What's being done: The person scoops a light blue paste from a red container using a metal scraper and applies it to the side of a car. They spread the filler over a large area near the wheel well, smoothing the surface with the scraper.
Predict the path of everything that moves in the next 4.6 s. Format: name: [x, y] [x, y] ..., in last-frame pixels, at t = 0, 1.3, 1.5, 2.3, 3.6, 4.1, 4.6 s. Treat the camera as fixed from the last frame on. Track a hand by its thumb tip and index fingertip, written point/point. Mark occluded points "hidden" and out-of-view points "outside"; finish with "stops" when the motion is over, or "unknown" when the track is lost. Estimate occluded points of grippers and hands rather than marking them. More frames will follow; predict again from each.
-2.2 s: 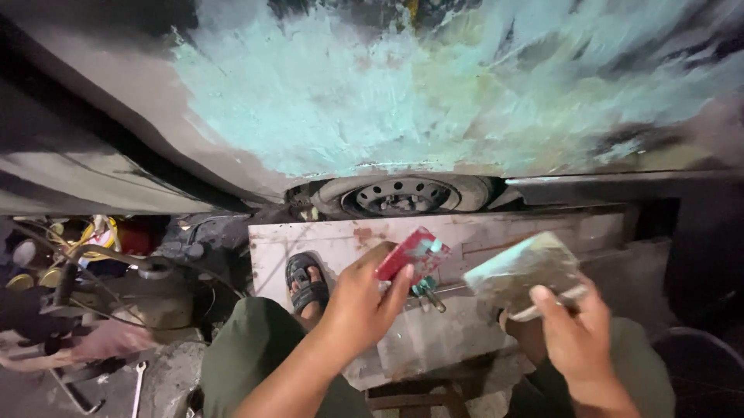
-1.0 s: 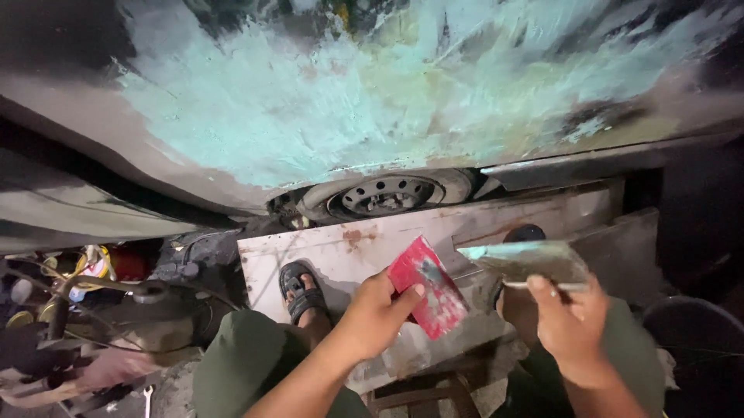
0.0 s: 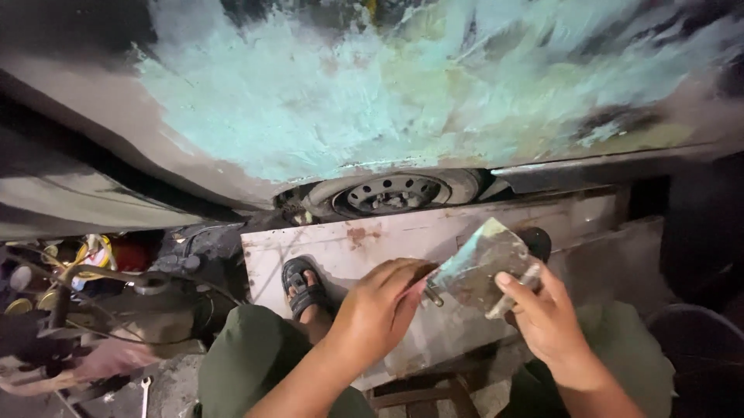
red plastic spreader: [417, 284] [430, 284] [430, 295] [422, 290] [436, 291] [405, 258] [429, 273]
metal scraper: [485, 268] [519, 276] [484, 301] [488, 266] [495, 287] [523, 259] [479, 266]
left hand: [420, 283]/[430, 263] [414, 279]/[392, 298] [416, 284]/[416, 290] [422, 291]/[432, 270] [419, 285]/[404, 306] [397, 271]/[396, 278] [424, 289]/[419, 291]
right hand: [504, 276]/[502, 261] [529, 288]/[524, 270] [512, 321]/[493, 296] [506, 277]/[510, 256] [515, 297]/[506, 287] [534, 275]/[539, 259] [493, 276]/[505, 282]

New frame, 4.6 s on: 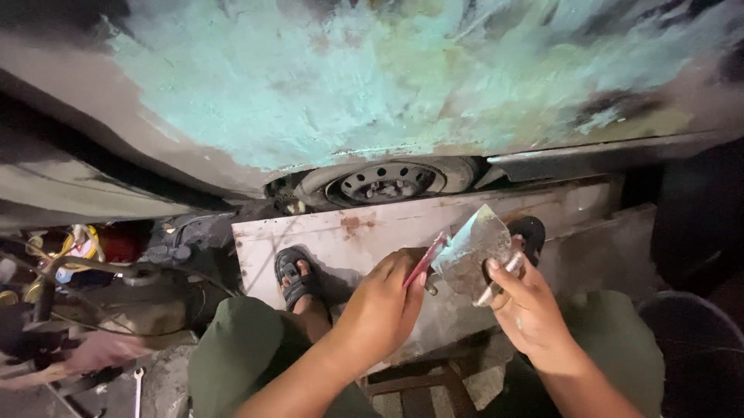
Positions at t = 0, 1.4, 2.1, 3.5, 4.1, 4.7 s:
red plastic spreader: [425, 262] [402, 267] [381, 277] [392, 276] [397, 292] [415, 280]
metal scraper: [475, 254] [464, 278] [447, 259] [470, 266] [456, 263] [457, 263]
left hand: [420, 279]/[416, 281] [395, 266]/[390, 274] [380, 291]/[381, 286] [367, 273]/[372, 273] [400, 292]/[409, 265] [400, 299]/[410, 264]
right hand: [490, 264]/[502, 270] [499, 289]/[469, 275] [466, 270]/[482, 271] [504, 281]/[478, 265] [474, 269]/[481, 242] [470, 269]/[488, 257]

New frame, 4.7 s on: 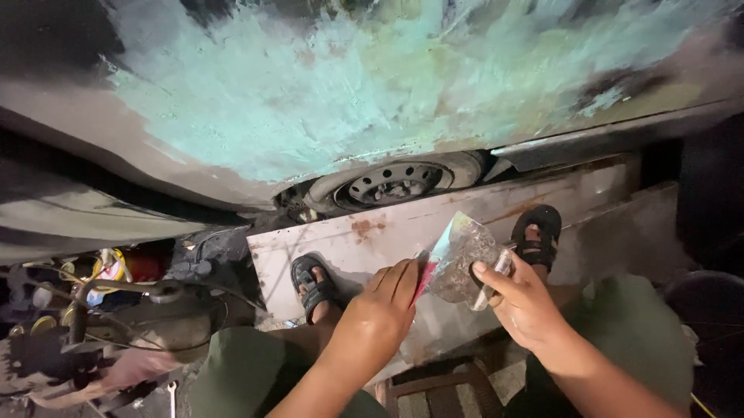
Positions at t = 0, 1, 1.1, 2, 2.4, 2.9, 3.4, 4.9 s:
red plastic spreader: [423, 281] [406, 294] [410, 291] [245, 179] [205, 178] [225, 204] [230, 193] [238, 196]
metal scraper: [467, 260] [454, 297] [461, 283] [481, 234] [470, 235] [466, 237] [467, 237] [449, 250]
left hand: [410, 301]/[417, 265] [403, 289]/[407, 301] [398, 288]/[407, 289] [229, 188]/[239, 187] [186, 186]/[199, 185] [212, 211]/[221, 206] [214, 199]/[226, 197] [227, 205]/[237, 200]
right hand: [480, 265]/[499, 251] [489, 305]/[458, 294] [494, 291]/[467, 280] [488, 245]/[494, 250] [481, 250]/[491, 256] [476, 251]/[490, 259] [479, 252]/[493, 259] [460, 267]/[474, 264]

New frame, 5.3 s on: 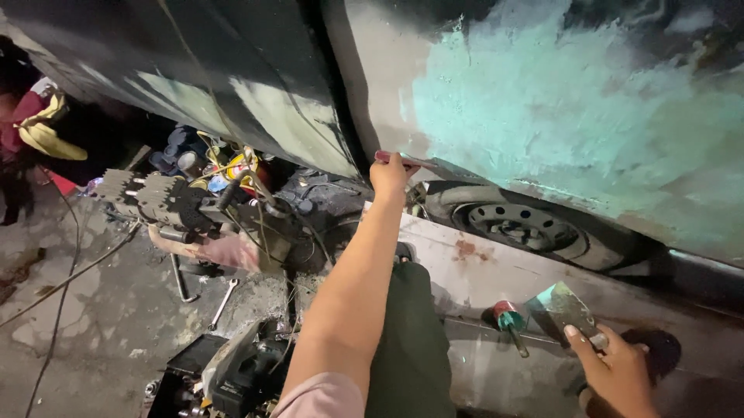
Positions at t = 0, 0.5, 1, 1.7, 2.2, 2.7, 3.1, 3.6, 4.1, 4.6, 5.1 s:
red plastic spreader: [405, 160] [396, 179] [420, 175] [398, 147] [403, 181] [411, 171] [377, 133] [359, 172] [338, 157] stops
metal scraper: [564, 312] [564, 309] [561, 313] [562, 311] [558, 313] [560, 311] [568, 314] [453, 268] [408, 196] [419, 174] [434, 202]
left hand: [396, 157]/[407, 161] [385, 176]/[389, 176] [406, 183]/[410, 175] [388, 150]/[390, 159] [397, 179]/[402, 179] [411, 172]/[419, 171] [365, 142]/[370, 139] [345, 186]/[349, 179] [327, 174]/[332, 171] [332, 178]/[335, 171] [333, 177]/[336, 171]
right hand: [572, 333]/[581, 338] [573, 329]/[580, 331] [568, 334]/[572, 342] [570, 328]/[574, 338] [565, 331]/[573, 332] [568, 330]/[578, 337] [574, 330]/[585, 336] [453, 294]/[459, 274] [414, 196]/[417, 204] [434, 171]/[431, 177] [445, 223]/[446, 214]

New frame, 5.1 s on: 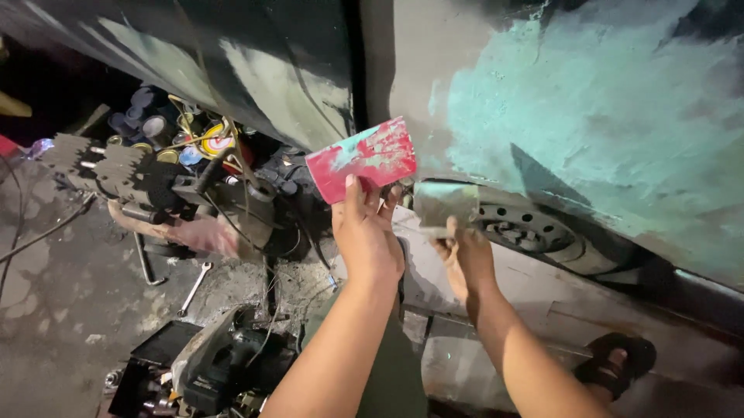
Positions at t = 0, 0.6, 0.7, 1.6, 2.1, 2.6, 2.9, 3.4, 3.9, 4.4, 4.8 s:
red plastic spreader: [362, 160] [405, 196] [415, 184] [539, 287] [561, 322] [564, 331] [564, 334] [563, 339] [558, 342] [560, 346] [560, 350]
metal scraper: [446, 207] [573, 338] [584, 345] [585, 352] [575, 351] [573, 350] [573, 352] [578, 354] [576, 355] [581, 359] [582, 358]
left hand: [350, 181]/[350, 171] [401, 201]/[410, 198] [407, 186]/[412, 181] [523, 292]/[514, 303] [548, 335]/[536, 357] [555, 348]/[541, 354] [555, 349]/[547, 350] [553, 356]/[546, 355] [549, 362]/[540, 354] [554, 367]/[550, 349] [555, 371]/[558, 341]
right hand: [458, 232]/[457, 220] [587, 356]/[577, 355] [600, 358]/[590, 360] [608, 370]/[608, 358] [601, 369]/[597, 349] [597, 367]/[588, 349] [599, 369]/[589, 348] [599, 370]/[593, 349] stops

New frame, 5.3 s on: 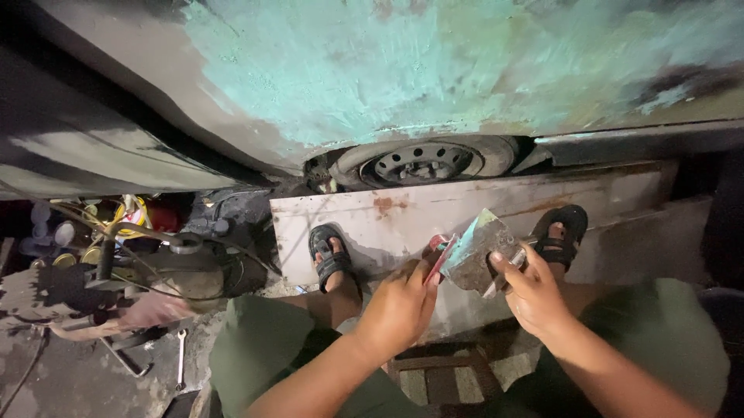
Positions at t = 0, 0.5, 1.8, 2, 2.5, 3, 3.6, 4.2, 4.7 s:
red plastic spreader: [439, 260] [441, 265] [447, 275] [448, 273] [449, 273] [454, 287] [426, 229] [433, 232] [423, 208]
metal scraper: [482, 251] [487, 252] [489, 255] [489, 255] [490, 256] [504, 248] [512, 246] stops
left hand: [438, 284]/[430, 264] [441, 292]/[428, 274] [438, 290]/[445, 278] [441, 292]/[448, 268] [443, 296]/[439, 290] [449, 301]/[443, 300] [408, 245]/[419, 234] [395, 236]/[438, 240] [417, 241]/[424, 228]
right hand: [500, 256]/[509, 239] [503, 256]/[499, 246] [505, 257]/[499, 246] [505, 257]/[503, 239] [507, 258]/[504, 239] [524, 255]/[516, 238] [528, 250]/[536, 235] [530, 247]/[524, 232] [530, 248]/[530, 241]

